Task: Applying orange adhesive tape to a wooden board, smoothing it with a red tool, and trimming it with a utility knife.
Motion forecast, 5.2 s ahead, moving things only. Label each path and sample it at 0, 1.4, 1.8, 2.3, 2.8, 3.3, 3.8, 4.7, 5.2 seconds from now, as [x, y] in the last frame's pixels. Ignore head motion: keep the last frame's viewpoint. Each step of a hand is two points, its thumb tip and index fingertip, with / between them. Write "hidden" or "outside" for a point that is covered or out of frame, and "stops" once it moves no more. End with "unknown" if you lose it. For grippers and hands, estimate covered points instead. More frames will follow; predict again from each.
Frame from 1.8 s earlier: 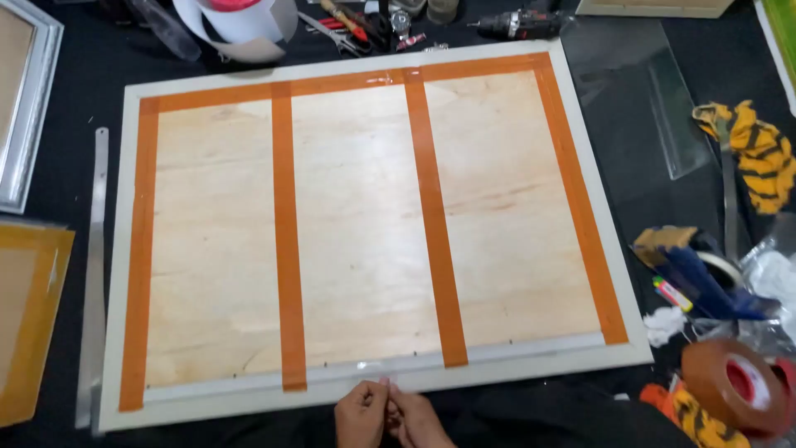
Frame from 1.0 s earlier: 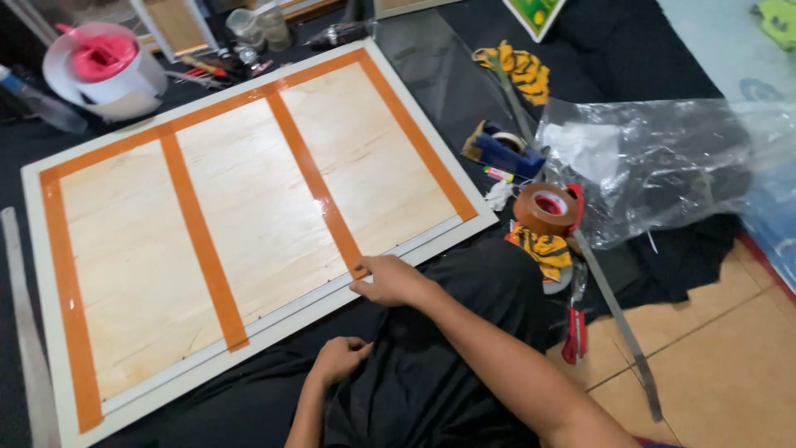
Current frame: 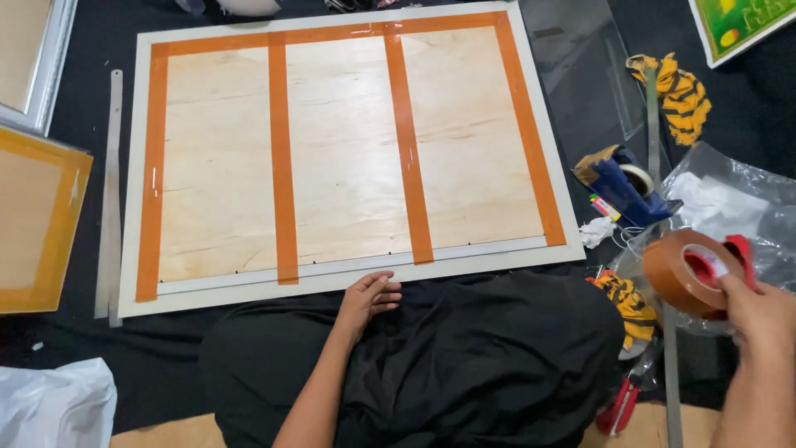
red tape dispenser with orange-brown tape roll: [699, 273] [431, 218] [391, 234] [378, 252] [382, 259] [335, 260] [216, 265] [191, 261] [182, 262]
left hand: [386, 277]/[393, 274] [279, 265]/[212, 259] [331, 246]/[332, 241] [332, 253]/[336, 250] [337, 255]/[342, 257] [276, 256]/[283, 262] [133, 275]/[134, 272] [125, 279]/[103, 266] [121, 281]/[99, 269]
right hand: [715, 276]/[739, 280] [438, 228]/[435, 187] [397, 254]/[382, 212] [388, 265]/[366, 232] [397, 276]/[367, 243] [349, 279]/[311, 245] [222, 281]/[195, 261] [188, 273]/[182, 259] [177, 274]/[172, 260]

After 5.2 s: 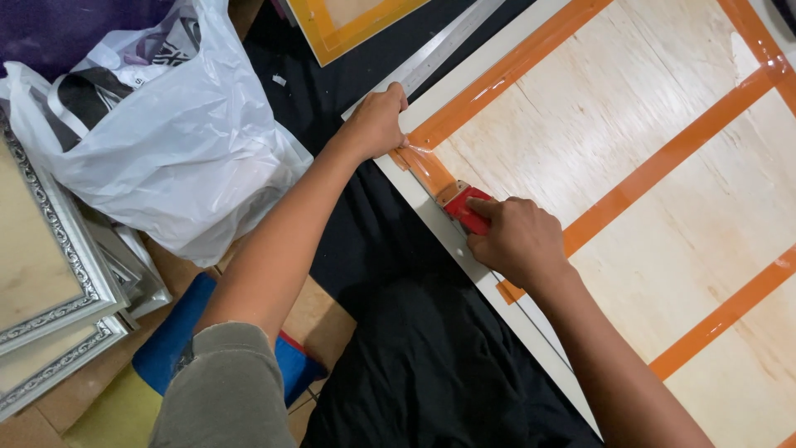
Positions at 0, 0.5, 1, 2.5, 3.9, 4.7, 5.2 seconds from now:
red tape dispenser with orange-brown tape roll: [474, 212] [471, 210] [472, 211] [468, 208] [466, 206] [467, 209] [509, 256]
left hand: [404, 150]/[401, 113] [403, 150]/[401, 114] [404, 149]/[401, 111] [439, 221]/[446, 173] [421, 200]/[419, 134] [448, 248]/[456, 174] [446, 248]/[453, 172]
right hand: [478, 238]/[475, 205] [475, 235]/[472, 204] [478, 237]/[471, 204] [472, 235]/[467, 204] [467, 232]/[467, 204] [465, 238]/[464, 204] [513, 292]/[506, 242]

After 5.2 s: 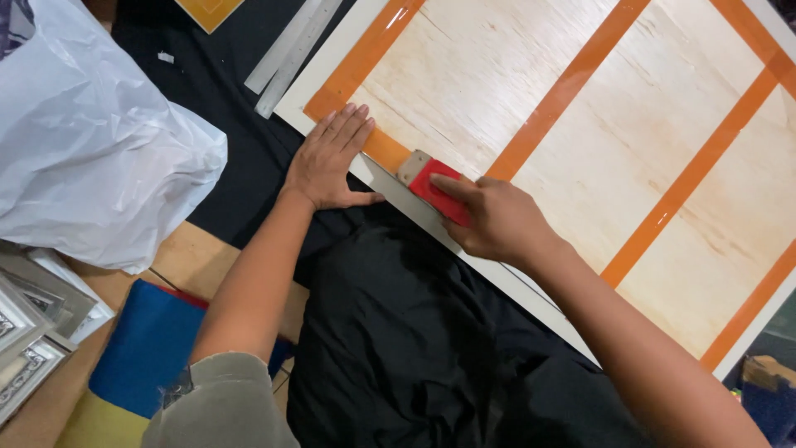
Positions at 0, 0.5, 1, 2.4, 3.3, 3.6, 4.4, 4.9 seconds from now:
red tape dispenser with orange-brown tape roll: [442, 189] [563, 297] [558, 294] [555, 290] [547, 280] [548, 281] [551, 279] [573, 294]
left hand: [388, 200]/[375, 119] [389, 198]/[378, 119] [386, 197]/[377, 119] [387, 197]/[377, 120] [487, 290]/[460, 194] [537, 355]/[527, 259] [478, 230]/[422, 160] [535, 337]/[533, 250]
right hand: [452, 223]/[437, 176] [578, 337]/[563, 290] [572, 324]/[554, 284] [569, 322]/[551, 280] [564, 314]/[549, 283] [563, 318]/[551, 287] [564, 314]/[548, 280] [687, 354]/[695, 315]

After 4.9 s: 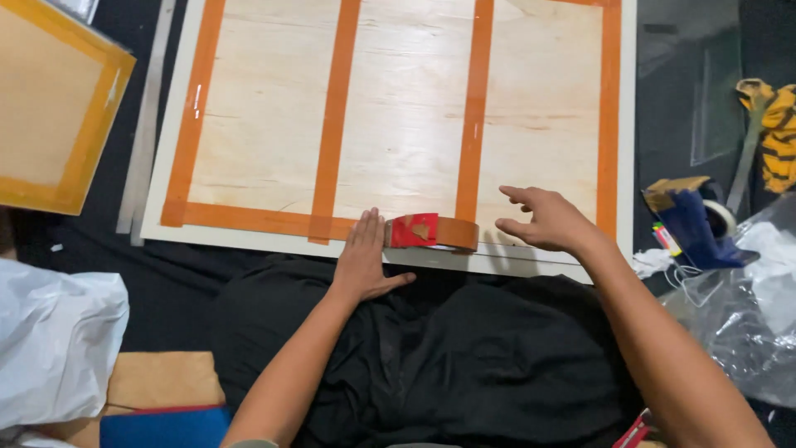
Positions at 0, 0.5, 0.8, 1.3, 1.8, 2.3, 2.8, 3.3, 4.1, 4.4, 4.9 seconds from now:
red tape dispenser with orange-brown tape roll: [430, 233] [431, 238] [450, 236] [428, 235] [608, 262] [606, 262] [600, 260] [598, 258] [596, 257] stops
left hand: [418, 283]/[382, 219] [411, 292]/[380, 221] [409, 290]/[378, 219] [405, 291]/[380, 218] [408, 286]/[378, 217] [408, 286]/[378, 218] [406, 287]/[380, 218] [406, 287]/[380, 219] [406, 286]/[381, 218] [408, 286]/[380, 218] [543, 292]/[516, 247]
right hand: [500, 223]/[503, 191] [403, 252]/[400, 230] [400, 244]/[406, 225] [449, 251]/[416, 231] [635, 283]/[598, 253] [637, 284]/[593, 253] [624, 280]/[594, 254] [622, 276]/[593, 252] [619, 274]/[590, 251] stops

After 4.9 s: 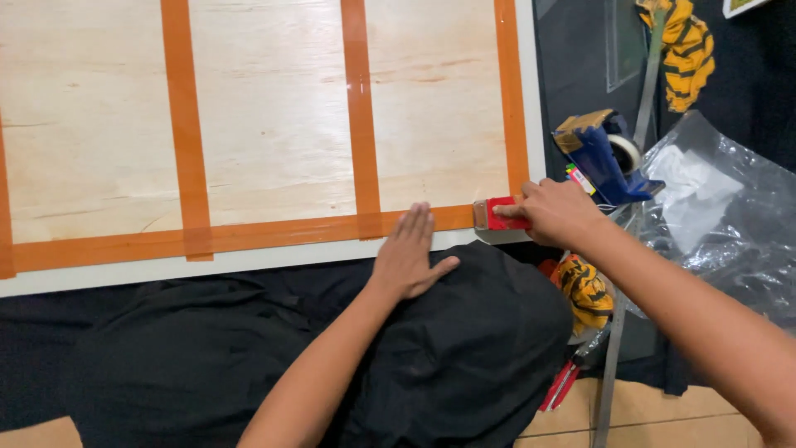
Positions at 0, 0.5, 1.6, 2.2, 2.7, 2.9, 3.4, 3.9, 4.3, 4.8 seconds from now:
red tape dispenser with orange-brown tape roll: [507, 213] [505, 213] [531, 242] [509, 212] [563, 213] [587, 211] [580, 211] stops
left hand: [460, 264]/[431, 217] [492, 261]/[470, 209] [496, 261]/[469, 216] [498, 253]/[469, 199] [500, 249]/[468, 198] [500, 250]/[468, 197] [500, 250]/[469, 198] [501, 250]/[469, 198] [503, 252]/[469, 198] [543, 278]/[539, 212]
right hand: [530, 232]/[502, 214] [527, 231]/[502, 214] [534, 263]/[536, 223] [529, 233]/[497, 203] [589, 239]/[555, 207] [613, 232]/[581, 205] [601, 230]/[571, 209] [600, 230]/[566, 205] [597, 231]/[566, 208] [594, 228]/[561, 205]

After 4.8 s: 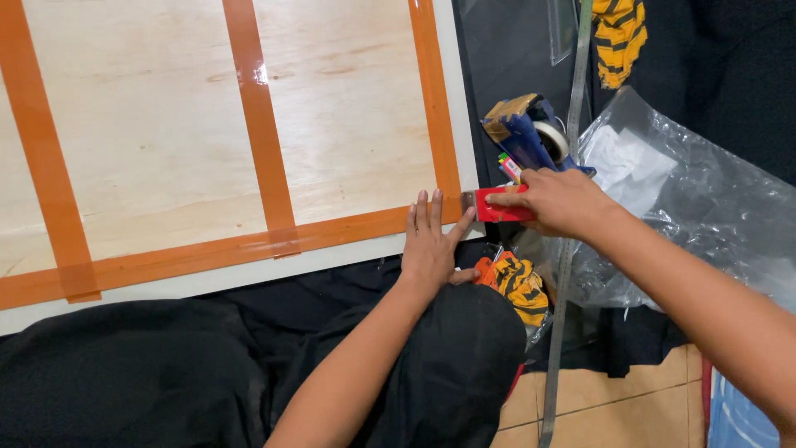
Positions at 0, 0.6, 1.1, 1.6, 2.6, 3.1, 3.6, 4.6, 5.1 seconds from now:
red tape dispenser with orange-brown tape roll: [507, 204] [503, 204] [518, 203] [535, 204] [546, 178] [348, 136] [404, 112] [407, 112] [383, 129]
left hand: [482, 278]/[474, 208] [484, 280]/[475, 208] [479, 273]/[464, 205] [477, 281]/[463, 207] [467, 276]/[459, 201] [474, 224]/[432, 167] [474, 198]/[458, 142] [475, 240]/[455, 190] [439, 276]/[433, 221]
right hand: [528, 224]/[494, 201] [525, 220]/[491, 202] [496, 204]/[498, 205] [497, 218]/[494, 211] [467, 172]/[475, 178] [348, 134]/[388, 99] [404, 112]/[432, 94] [416, 109]/[416, 121] [394, 123]/[402, 130]

